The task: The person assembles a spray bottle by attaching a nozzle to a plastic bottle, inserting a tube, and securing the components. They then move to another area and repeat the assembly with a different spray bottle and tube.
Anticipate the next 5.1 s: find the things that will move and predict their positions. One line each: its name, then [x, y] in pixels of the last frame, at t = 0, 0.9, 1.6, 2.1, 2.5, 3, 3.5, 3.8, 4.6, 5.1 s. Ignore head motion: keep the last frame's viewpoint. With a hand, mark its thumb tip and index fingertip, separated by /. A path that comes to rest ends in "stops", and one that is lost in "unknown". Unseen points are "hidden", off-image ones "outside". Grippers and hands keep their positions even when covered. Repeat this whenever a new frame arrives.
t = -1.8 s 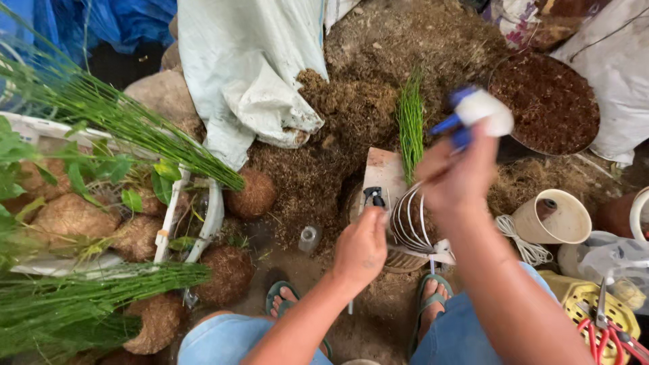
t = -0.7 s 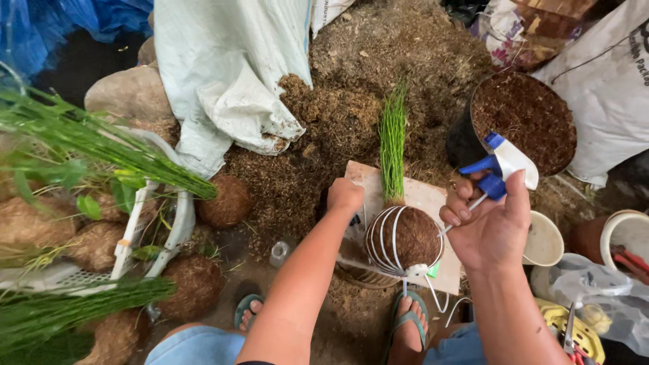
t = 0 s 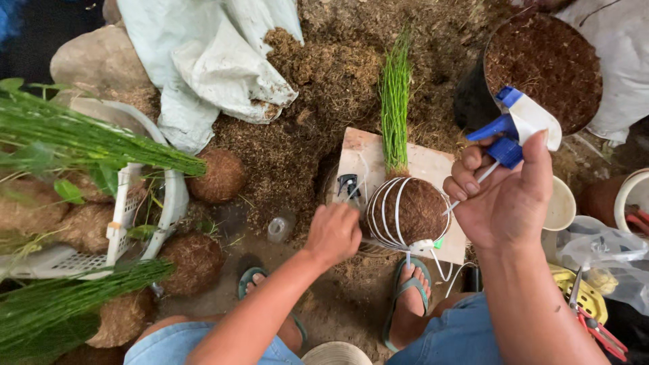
white and blue spray nozzle: [521, 124] [320, 160] [238, 140] [233, 136] [237, 139] [240, 139] [245, 146] [255, 147] [331, 162] [302, 149]
thin translucent plastic tube: [365, 180] [365, 180] [365, 180] [365, 180] [365, 180] [365, 180] [376, 202] [371, 169] [348, 250] [347, 249]
left hand: [355, 218]/[356, 211] [326, 211]/[338, 206] [266, 193]/[276, 179] [262, 190]/[274, 177] [266, 190]/[276, 176] [269, 194]/[280, 181] [270, 197]/[282, 188] [278, 194]/[289, 185] [332, 200]/[337, 200] [314, 190]/[320, 194]
right hand: [548, 138]/[489, 156] [344, 158]/[299, 181] [402, 183]/[404, 178] [383, 193]/[394, 181] [385, 186]/[389, 179] [382, 186]/[388, 178] [376, 166]/[389, 161] [385, 139]/[388, 129] [364, 196]/[360, 193] [391, 182]/[391, 168]

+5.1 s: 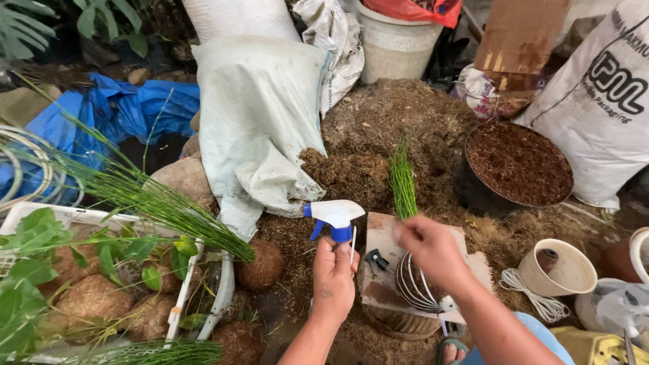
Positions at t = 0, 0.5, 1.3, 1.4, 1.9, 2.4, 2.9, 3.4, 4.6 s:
white and blue spray nozzle: [336, 216] [321, 215] [279, 213] [280, 216] [296, 235] [271, 210] [276, 211] [272, 211] [296, 208]
thin translucent plastic tube: [372, 255] [372, 254] [375, 238] [365, 244] [353, 234] [352, 269] [349, 274] [350, 275] [355, 292]
left hand: [346, 243]/[350, 247] [334, 241]/[339, 240] [315, 237]/[313, 229] [312, 236]/[311, 229] [319, 240]/[322, 241] [308, 234]/[306, 225] [314, 237]/[311, 226] [311, 237]/[309, 226] [329, 238]/[328, 231]
right hand: [400, 234]/[398, 225] [381, 241]/[376, 243] [366, 257]/[366, 257] [362, 268]/[362, 269] [364, 257]/[353, 257] [364, 279]/[352, 276] [362, 284]/[349, 283] stops

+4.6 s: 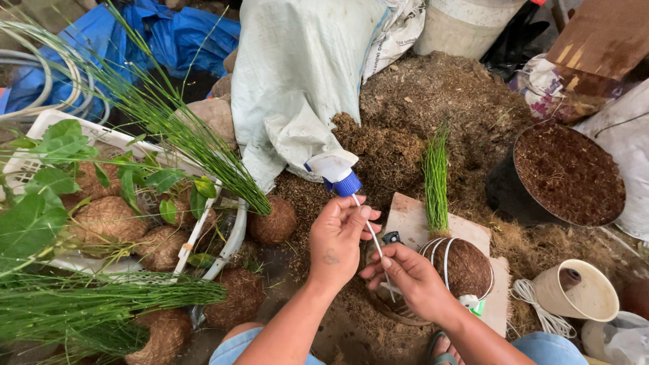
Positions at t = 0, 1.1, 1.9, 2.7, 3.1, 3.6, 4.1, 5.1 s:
white and blue spray nozzle: [336, 170] [348, 176] [356, 177] [369, 199] [368, 224] [367, 258] [366, 295] [364, 296]
thin translucent plastic tube: [385, 269] [383, 247] [383, 247] [412, 226] [397, 248] [395, 255] [413, 239] [403, 255]
left hand: [365, 208]/[365, 201] [375, 221]/[372, 207] [379, 228]/[378, 213] [375, 229]/[376, 226] [385, 255]/[389, 246] [389, 258]/[395, 252] [388, 247]/[392, 248] [389, 259]/[392, 258]
right hand: [385, 261]/[373, 260] [386, 253]/[382, 254] [388, 250]/[378, 252] [413, 233]/[410, 215] [404, 263]/[402, 244] [399, 262]/[403, 258] [412, 247]/[399, 227] [410, 261]/[403, 257]

